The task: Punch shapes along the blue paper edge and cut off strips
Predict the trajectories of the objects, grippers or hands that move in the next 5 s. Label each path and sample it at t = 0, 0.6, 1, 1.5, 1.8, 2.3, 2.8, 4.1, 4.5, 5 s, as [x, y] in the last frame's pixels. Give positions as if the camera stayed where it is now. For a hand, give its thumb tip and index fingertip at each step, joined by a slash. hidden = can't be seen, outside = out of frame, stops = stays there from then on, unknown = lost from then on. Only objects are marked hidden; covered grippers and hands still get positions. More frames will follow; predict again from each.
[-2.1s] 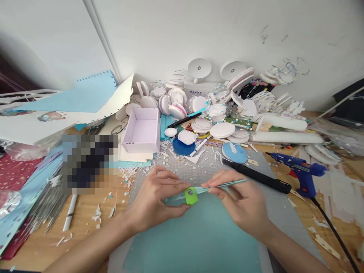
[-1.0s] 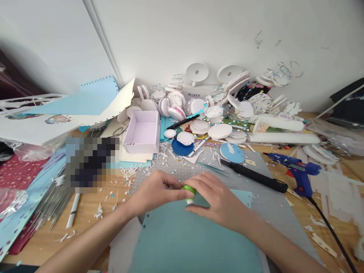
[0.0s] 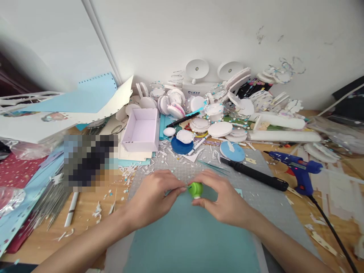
green craft punch: [196, 190] [192, 194] [193, 194] [194, 190] [194, 190] [190, 193] [186, 192] [186, 189] [186, 189] [187, 193]
teal tweezers: [213, 166] [213, 166] [213, 166] [213, 166] [213, 166] [213, 166] [213, 166] [208, 187] [217, 173] [208, 183]
left hand: [184, 188]/[189, 194] [194, 213]/[182, 193] [199, 208]/[185, 193] [187, 205]/[179, 194] [183, 192]/[175, 197] [195, 206]/[184, 192] [187, 199]/[187, 185] [187, 194]/[187, 184] [186, 194]/[187, 184] [188, 197]/[190, 186]
right hand: [192, 198]/[190, 189] [191, 198]/[191, 193] [195, 198]/[193, 195] [190, 198]/[191, 191] [190, 198]/[190, 189] [188, 195]/[187, 190] [211, 169]/[208, 166] [208, 191]/[204, 195] [209, 178]/[206, 175] [206, 186]/[203, 187]

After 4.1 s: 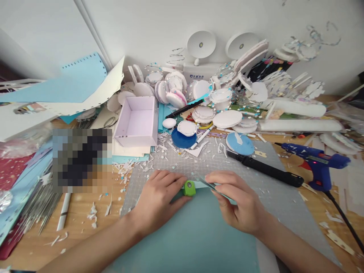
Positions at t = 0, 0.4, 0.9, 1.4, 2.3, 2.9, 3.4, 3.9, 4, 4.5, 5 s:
green craft punch: [189, 189] [190, 189] [190, 194] [192, 195] [205, 193] [203, 194] [202, 193] [202, 194] [201, 194] [200, 197] [199, 197]
light blue paper sheet with punched edges: [191, 235] [191, 235] [191, 235] [191, 235] [191, 235] [187, 238] [190, 239] [190, 239] [190, 239] [188, 244] [187, 242]
teal tweezers: [217, 190] [227, 173] [217, 186] [247, 180] [221, 145] stops
left hand: [190, 194]/[190, 183] [190, 195]/[190, 183] [192, 198]/[195, 186] [193, 200]/[194, 186] [202, 204]/[193, 197] [181, 190]/[185, 196] [181, 190]/[188, 196] [181, 191]/[187, 199] [180, 191]/[186, 199] [208, 222]/[190, 198] [210, 217]/[188, 198]
right hand: [216, 193]/[211, 199] [217, 177]/[214, 175] [214, 187]/[211, 190] [231, 180]/[232, 178] [204, 205]/[200, 191] [202, 210]/[196, 190] [200, 207]/[197, 193] [199, 203]/[199, 196] [198, 202]/[199, 196] [200, 202]/[201, 199] [202, 203]/[204, 202]

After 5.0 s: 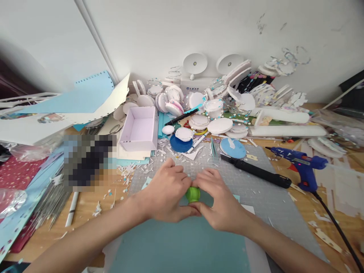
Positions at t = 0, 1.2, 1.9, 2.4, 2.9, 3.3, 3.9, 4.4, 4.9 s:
green craft punch: [193, 194] [189, 191] [186, 190] [185, 187] [183, 187] [184, 186] [197, 186] [197, 191] [197, 190]
light blue paper sheet with punched edges: [182, 236] [185, 231] [187, 231] [187, 231] [187, 231] [187, 231] [183, 230] stops
left hand: [202, 212]/[183, 195] [193, 201]/[186, 192] [188, 201]/[184, 188] [188, 196]/[183, 188] [186, 195]/[183, 188] [187, 194]/[181, 188] [179, 186]/[181, 191] stops
right hand: [196, 200]/[197, 198] [187, 195]/[187, 190] [198, 188]/[187, 181] [195, 192]/[184, 183] [190, 197]/[183, 181] [188, 203]/[183, 182] [197, 197]/[192, 183] [194, 207]/[193, 189] [194, 201]/[193, 189]

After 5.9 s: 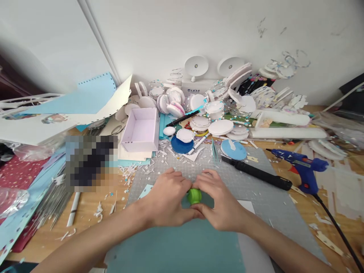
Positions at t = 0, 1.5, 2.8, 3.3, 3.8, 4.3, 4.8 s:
green craft punch: [195, 196] [187, 194] [196, 191] [196, 191] [196, 191] [194, 195] [192, 196]
light blue paper sheet with punched edges: [177, 237] [182, 233] [175, 232] [173, 232] [174, 230] [172, 234] [170, 235]
left hand: [203, 216]/[186, 199] [185, 203]/[184, 191] [181, 190]/[183, 197] [181, 190]/[183, 196] [181, 189]/[182, 196] [201, 214]/[186, 195] [202, 219]/[184, 197]
right hand: [196, 202]/[195, 198] [202, 173]/[196, 166] [195, 204]/[190, 184] [194, 205]/[190, 186] [193, 198]/[193, 192] [197, 202]/[194, 196] [195, 202]/[193, 198]

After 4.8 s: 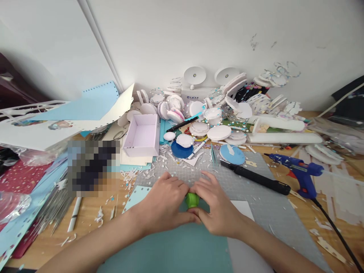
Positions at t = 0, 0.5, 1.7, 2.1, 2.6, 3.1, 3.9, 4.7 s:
green craft punch: [192, 200] [193, 198] [186, 200] [185, 203] [184, 204] [184, 201] [186, 202] [183, 187]
teal tweezers: [213, 155] [213, 155] [213, 155] [213, 155] [211, 156] [212, 165] [215, 188] [220, 160]
left hand: [202, 223]/[185, 202] [183, 202]/[176, 205] [184, 212]/[184, 198] [183, 214]/[184, 200] [184, 215]/[184, 201] [184, 212]/[184, 198] [187, 213]/[189, 200] [185, 185]/[176, 196]
right hand: [195, 206]/[193, 202] [190, 207]/[189, 195] [207, 173]/[202, 173] [212, 167]/[209, 165] [208, 170]/[207, 171] unknown

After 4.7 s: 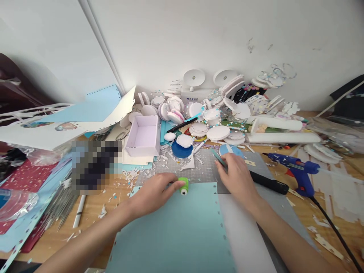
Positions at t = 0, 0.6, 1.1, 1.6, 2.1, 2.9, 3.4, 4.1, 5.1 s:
green craft punch: [183, 185] [199, 184] [205, 170] [209, 161] [211, 167] [192, 183] [190, 181] stops
light blue paper sheet with punched edges: [173, 230] [177, 240] [171, 235] [165, 237] [155, 269] [162, 230] [163, 220] [160, 223] [161, 220]
teal tweezers: [219, 159] [212, 163] stops
left hand: [185, 182]/[176, 194] [191, 193]/[187, 198] [177, 194]/[178, 200] [161, 184]/[166, 186] [161, 216]/[162, 223] [177, 185]/[177, 192] [180, 179]/[179, 187] [188, 207]/[183, 183] [182, 188]/[178, 192]
right hand: [216, 161]/[222, 162] [196, 191]/[197, 187] [201, 175]/[204, 175] [203, 166]/[207, 166] [204, 170]/[209, 172] [194, 195]/[190, 181] [190, 192]/[186, 181] [189, 192]/[188, 186] [187, 190]/[185, 182]

